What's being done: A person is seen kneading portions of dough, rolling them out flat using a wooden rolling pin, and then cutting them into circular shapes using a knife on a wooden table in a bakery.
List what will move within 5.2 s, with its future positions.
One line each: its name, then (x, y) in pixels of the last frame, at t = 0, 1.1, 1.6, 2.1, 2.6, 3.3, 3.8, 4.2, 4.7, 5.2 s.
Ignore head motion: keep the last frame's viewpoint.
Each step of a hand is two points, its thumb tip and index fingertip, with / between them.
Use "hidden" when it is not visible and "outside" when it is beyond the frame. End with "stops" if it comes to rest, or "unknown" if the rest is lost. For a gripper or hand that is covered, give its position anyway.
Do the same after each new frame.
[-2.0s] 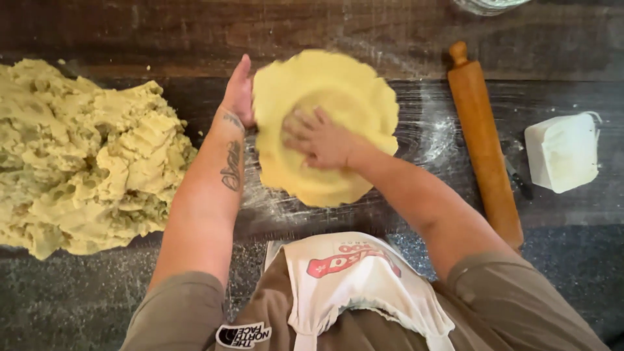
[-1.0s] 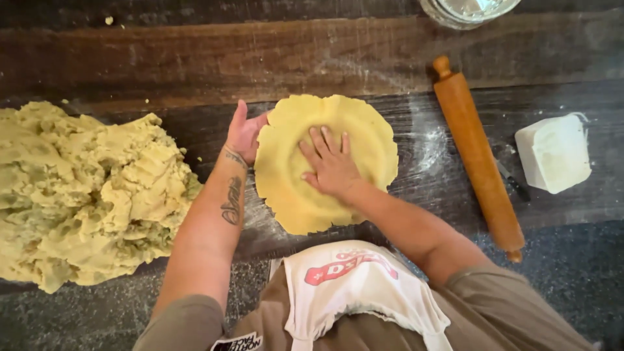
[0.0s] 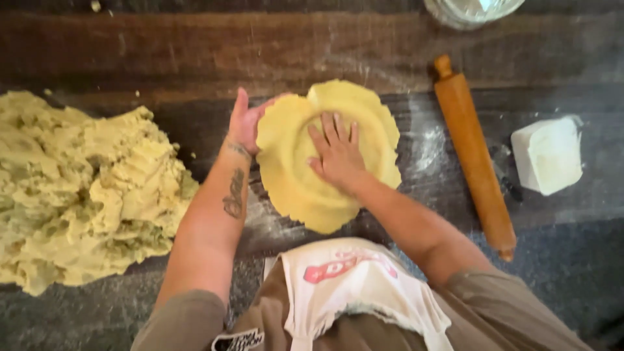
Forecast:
pie tin lined with dough: (328, 156) (316, 161) (306, 156) (312, 157) (317, 154) (315, 161) (315, 147) stops
black-handled knife: (510, 183) (510, 183) (510, 183) (501, 176) (544, 192) (400, 234) (313, 227) (308, 229) (309, 227) (322, 228)
left hand: (241, 93)/(291, 98) (223, 141)/(251, 131) (235, 138)/(253, 132) (242, 142)/(256, 141) (253, 167)/(253, 165) (264, 191)/(272, 187) (284, 202)/(281, 193) (283, 203)/(280, 193) (280, 204)/(277, 195) (276, 203)/(272, 195)
right hand: (308, 165)/(310, 131) (294, 172)/(289, 134) (324, 152)/(322, 128) (511, 195)/(510, 186) (540, 219)/(538, 219) (404, 231)/(402, 229) (316, 231)/(314, 222) (311, 234)/(309, 225) (309, 232)/(306, 223) (322, 234)/(319, 226)

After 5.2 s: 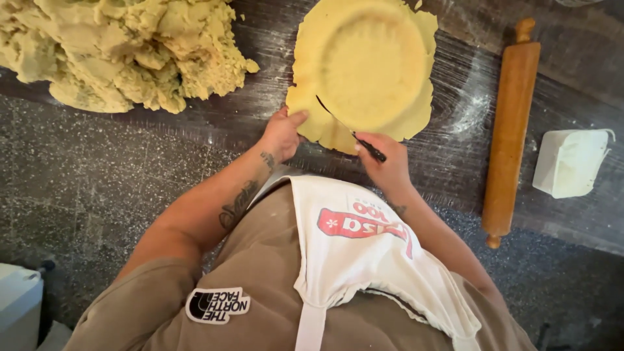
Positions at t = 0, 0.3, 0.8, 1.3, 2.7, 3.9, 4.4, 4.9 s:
black-handled knife: (359, 139) (371, 140) (386, 135) (389, 133) (442, 120) (468, 50) (463, 17) outside
left hand: (306, 113)/(303, 105) (304, 113)/(301, 105) (355, 101)/(353, 68) (396, 106)/(400, 61) (398, 105)/(400, 61) (400, 105)/(403, 60) stops
right hand: (355, 148)/(356, 138) (367, 152)/(368, 142) (371, 137)/(371, 133) (378, 138)/(375, 136) (424, 122)/(429, 121) (454, 61)/(458, 55) (453, 34)/(452, 27) (446, 7)/(442, 3)

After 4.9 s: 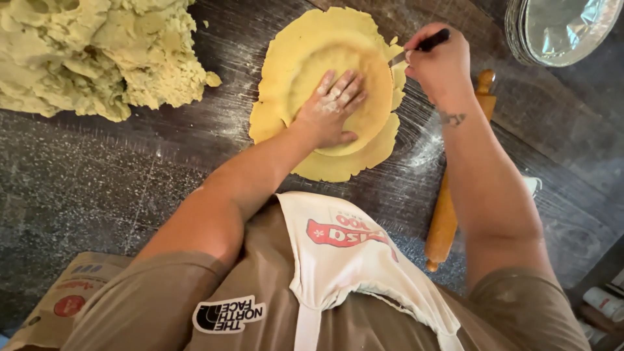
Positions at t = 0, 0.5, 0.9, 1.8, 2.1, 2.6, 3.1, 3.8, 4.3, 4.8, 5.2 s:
pie tin lined with dough: (335, 93) (336, 93) (338, 93) (320, 99) (305, 104) (298, 102) (300, 103) (300, 101) (300, 102) (312, 103) (311, 101)
black-handled knife: (417, 47) (393, 26) (385, 23) (353, 23) (336, 31) (325, 35) (299, 46) (270, 64) (252, 79) (185, 40) outside
left hand: (359, 138)/(368, 92) (360, 134)/(368, 88) (363, 106)/(346, 62) (337, 127)/(346, 78) (310, 136)/(336, 97) (328, 114)/(316, 63) (327, 117)/(319, 66) (327, 117)/(320, 69) (327, 117)/(319, 75) (335, 129)/(338, 81) (268, 100)/(258, 78)
right hand: (411, 54)/(408, 51) (395, 33)/(381, 35) (386, 26)/(368, 32) (362, 29)/(344, 38) (346, 37)/(327, 46) (341, 41)/(324, 48) (320, 45)/(303, 56) (295, 59)/(278, 77) (286, 77)/(277, 86) unknown

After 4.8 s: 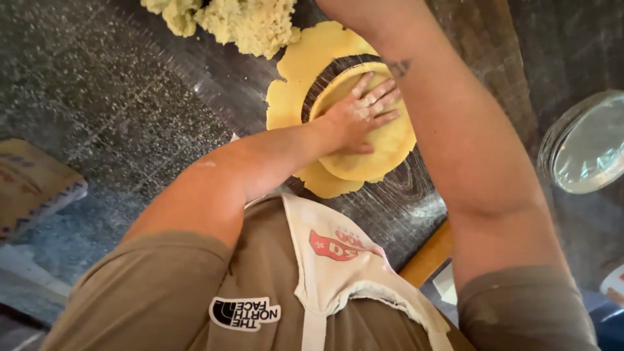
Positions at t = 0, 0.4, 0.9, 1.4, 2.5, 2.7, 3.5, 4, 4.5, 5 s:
pie tin lined with dough: (363, 122) (370, 122) (365, 125) (474, 213) hidden hidden hidden hidden hidden hidden
black-handled knife: (338, 20) outside stops
dough trimmings: (297, 73) (297, 73) (297, 73) (297, 73) (297, 73) (297, 73) (297, 73) (297, 73) (297, 73) (338, 90)
lump of dough: hidden hidden hidden hidden hidden hidden outside (293, 63) (307, 73) (292, 86)
left hand: (372, 155)/(396, 114) (334, 100)/(334, 75) (351, 102)/(347, 83) (471, 164)/(472, 156) (238, 107)/(235, 91) outside (130, 8)/outside (242, 104)/(260, 89) (199, 40)/(177, 34) (222, 98)/(222, 84)

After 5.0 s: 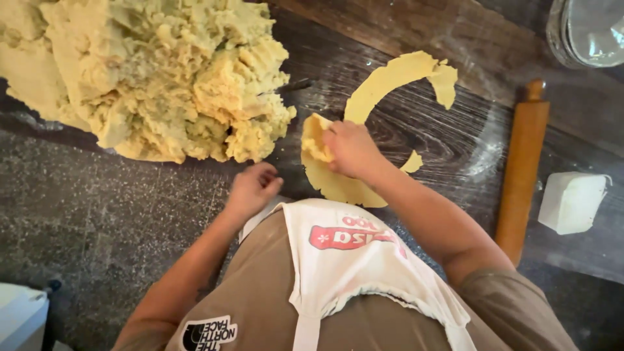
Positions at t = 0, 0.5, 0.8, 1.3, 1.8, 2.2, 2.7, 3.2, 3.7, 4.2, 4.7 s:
dough trimmings: (351, 122) (384, 119) (390, 130) (398, 150) (398, 150) (398, 150) (401, 145) (398, 127) (404, 154) (401, 149) (395, 165)
lump of dough: (318, 143) (372, 116) hidden hidden hidden hidden hidden hidden hidden hidden hidden
left hand: (280, 182)/(274, 173) (383, 152)/(360, 136) (401, 153)/(392, 137) (384, 173)/(374, 159) (372, 178)/(361, 166) (375, 178)/(374, 170) (412, 175)/(400, 119) (397, 119)/(395, 99) (422, 179)/(417, 152) (415, 122)/(407, 105) (396, 212)/(398, 180)
right hand: (332, 167)/(327, 139) (422, 83)/(424, 73) (396, 145)/(394, 134) (502, 12)/(505, 6) (467, 21)/(472, 13) (439, 54)/(434, 52) (417, 163)/(418, 135) (412, 124)/(413, 104) (421, 171)/(424, 142) (411, 118)/(414, 115) (391, 200)/(393, 187)

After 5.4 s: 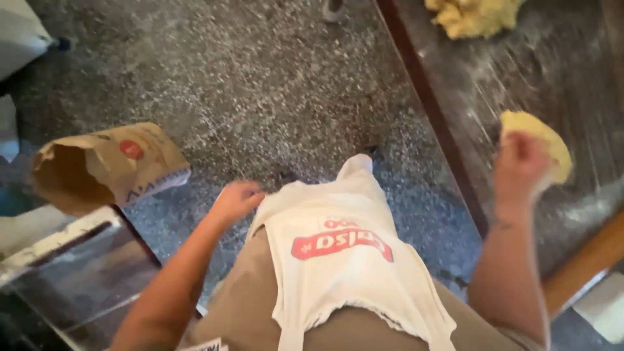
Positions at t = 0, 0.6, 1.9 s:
dough trimmings: (536, 144) (518, 121) hidden
left hand: (267, 196)/(265, 195) (275, 198)/(274, 193) (258, 143)/(248, 144)
right hand: (502, 143)/(504, 137) (326, 100)/(328, 102) (326, 68)/(324, 69)

